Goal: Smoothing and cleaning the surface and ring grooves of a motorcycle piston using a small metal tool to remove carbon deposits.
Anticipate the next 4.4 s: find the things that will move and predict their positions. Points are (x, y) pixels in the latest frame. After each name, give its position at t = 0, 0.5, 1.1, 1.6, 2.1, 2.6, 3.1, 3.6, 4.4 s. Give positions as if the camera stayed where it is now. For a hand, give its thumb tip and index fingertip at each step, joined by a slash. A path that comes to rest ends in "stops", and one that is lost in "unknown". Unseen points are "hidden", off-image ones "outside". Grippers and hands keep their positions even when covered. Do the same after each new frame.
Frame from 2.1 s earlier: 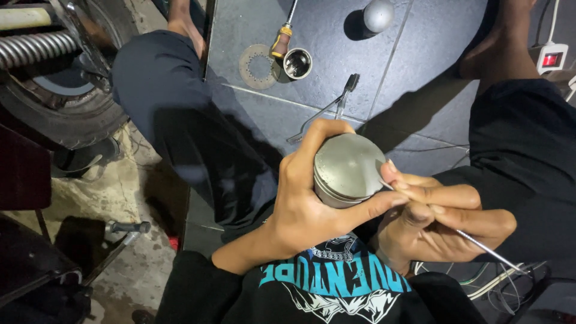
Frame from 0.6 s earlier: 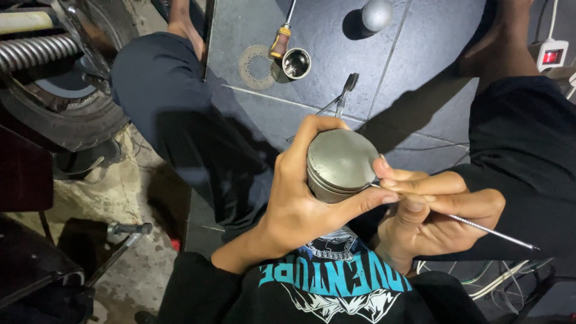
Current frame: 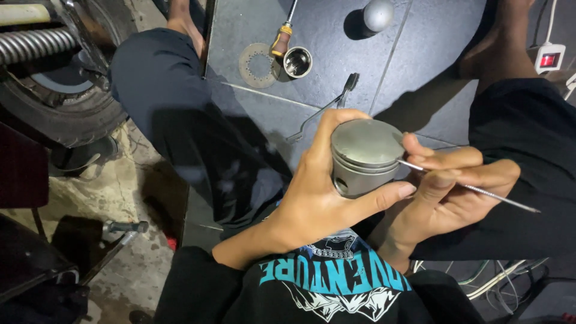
gray metal piston: (365, 157) (390, 161) (377, 169) (385, 169) (407, 169) (332, 166) (304, 149) (350, 149) (312, 125)
thin metal scraping tool: (468, 186) (476, 155) (486, 193) (503, 197) outside (382, 96) (340, 53) outside outside
left hand: (404, 197)/(374, 124) (406, 191)/(393, 107) (397, 196)/(391, 122) (407, 200)/(398, 129) (422, 212)/(417, 108) (360, 197)/(326, 125) (350, 179)/(279, 114) (411, 208)/(315, 95) (388, 181)/(275, 75)
right hand: (444, 170)/(466, 171) (469, 147)/(470, 147) (459, 177)/(483, 175) (455, 179)/(481, 180) (483, 180)/(528, 181) (363, 123)/(374, 120) (320, 97)/(324, 67) (436, 18)/outside outside

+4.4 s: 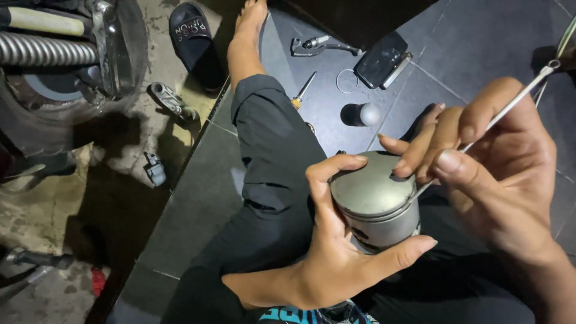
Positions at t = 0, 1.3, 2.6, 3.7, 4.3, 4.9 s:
gray metal piston: (377, 200) (370, 179) (359, 212) (357, 217) (354, 205) (355, 204)
thin metal scraping tool: (481, 133) (485, 134) (493, 141) (486, 162) (483, 174) (475, 163)
left hand: (421, 245)/(361, 163) (408, 220)/(342, 152) (402, 254)/(351, 173) (395, 261)/(357, 173) (400, 249)/(334, 158) (395, 243)/(334, 163)
right hand: (443, 153)/(470, 135) (431, 151)/(471, 131) (442, 168)/(478, 142) (447, 189)/(481, 152) (422, 196)/(470, 167) (418, 180)/(463, 160)

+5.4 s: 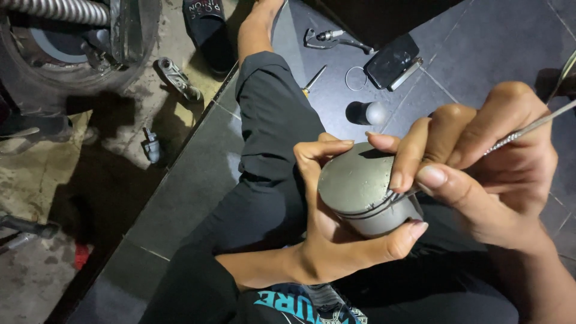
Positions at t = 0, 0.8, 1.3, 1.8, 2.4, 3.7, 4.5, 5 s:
gray metal piston: (368, 191) (366, 203) (370, 208) (371, 211) (373, 213) (366, 204) stops
thin metal scraping tool: (486, 152) (457, 116) (514, 152) (519, 158) (540, 177) (527, 183) (514, 182) (510, 175)
left hand: (409, 230)/(344, 153) (392, 239)/(352, 150) (391, 245)/(373, 149) (392, 256)/(380, 157) (402, 276)/(387, 151) (395, 231)/(384, 150) (396, 223)/(380, 148) (397, 225)/(383, 150)
right hand: (428, 168)/(473, 155) (395, 140)/(435, 126) (473, 164)/(506, 140) (468, 169)/(502, 146) (480, 204)/(499, 181) (467, 197)/(469, 171) (457, 202)/(482, 174) (455, 196)/(476, 169)

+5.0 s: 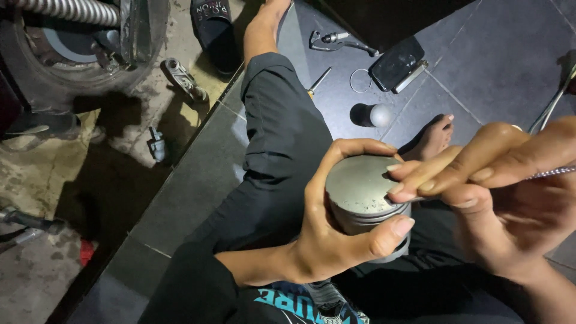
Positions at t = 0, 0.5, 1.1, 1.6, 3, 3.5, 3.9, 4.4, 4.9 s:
thin metal scraping tool: (513, 180) (515, 184) (514, 193) (517, 195) (519, 209) (519, 193) (517, 194) (521, 192) (523, 190)
left hand: (399, 227)/(386, 152) (398, 232)/(391, 158) (390, 233)/(389, 163) (392, 233)/(389, 161) (396, 236)/(381, 156) (398, 235)/(381, 157) (399, 237)/(384, 160) (399, 238)/(391, 164) (402, 238)/(393, 165)
right hand: (458, 200)/(479, 173) (459, 202)/(463, 184) (453, 209)/(435, 195) (457, 212)/(452, 194) (460, 223)/(437, 223) (459, 209)/(432, 223) (455, 204)/(435, 211) (456, 200)/(434, 218) (459, 195)/(454, 218)

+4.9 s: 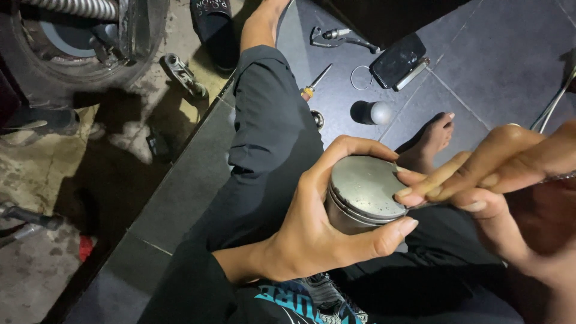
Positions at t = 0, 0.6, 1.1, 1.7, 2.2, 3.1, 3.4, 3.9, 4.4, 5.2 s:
gray metal piston: (367, 196) (365, 197) (365, 196) (367, 198) (341, 207) (339, 203) (340, 202) (341, 200) (341, 195) (340, 195)
thin metal scraping tool: (527, 184) (513, 184) (517, 188) (523, 168) (517, 179) (488, 179) (488, 189) (491, 208) (484, 183) (465, 156)
left hand: (401, 233)/(392, 160) (395, 235)/(390, 160) (396, 231)/(390, 159) (393, 228)/(390, 148) (385, 228)/(352, 157) (382, 215)/(353, 147) (380, 213)/(355, 149) (379, 211)/(358, 151) (376, 205)/(365, 151) (379, 207)/(364, 152)
right hand: (461, 190)/(455, 214) (458, 196)/(475, 176) (457, 194)/(434, 196) (473, 168)/(442, 173) (473, 192)/(497, 164) (435, 185)/(478, 168) (436, 194)/(472, 175) (421, 215)/(410, 200) (419, 193)/(402, 185) (423, 175)/(448, 155)

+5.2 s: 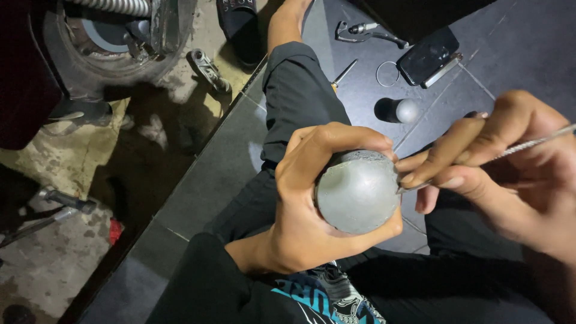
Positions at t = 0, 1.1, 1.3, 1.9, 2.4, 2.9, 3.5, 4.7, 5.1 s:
gray metal piston: (358, 192) (365, 192) (363, 191) (362, 189) (360, 184) (350, 180) (353, 180) (368, 187) (375, 188)
thin metal scraping tool: (495, 157) (488, 183) (484, 180) (487, 209) (459, 277) (447, 273) (481, 210) (476, 175) (477, 147)
left hand: (398, 206)/(385, 149) (404, 220)/(387, 144) (405, 216)/(385, 142) (408, 218)/(383, 139) (401, 193)/(383, 134) (391, 184)/(368, 140) (400, 193)/(371, 137) (408, 200)/(388, 145) (413, 196)/(393, 142)
right hand: (447, 175)/(476, 155) (432, 215)/(460, 188) (430, 212)/(460, 184) (428, 233)/(462, 203) (405, 256)/(404, 236) (401, 241)/(403, 228) (427, 216)/(451, 190) (439, 181)/(467, 159) (452, 149)/(473, 134)

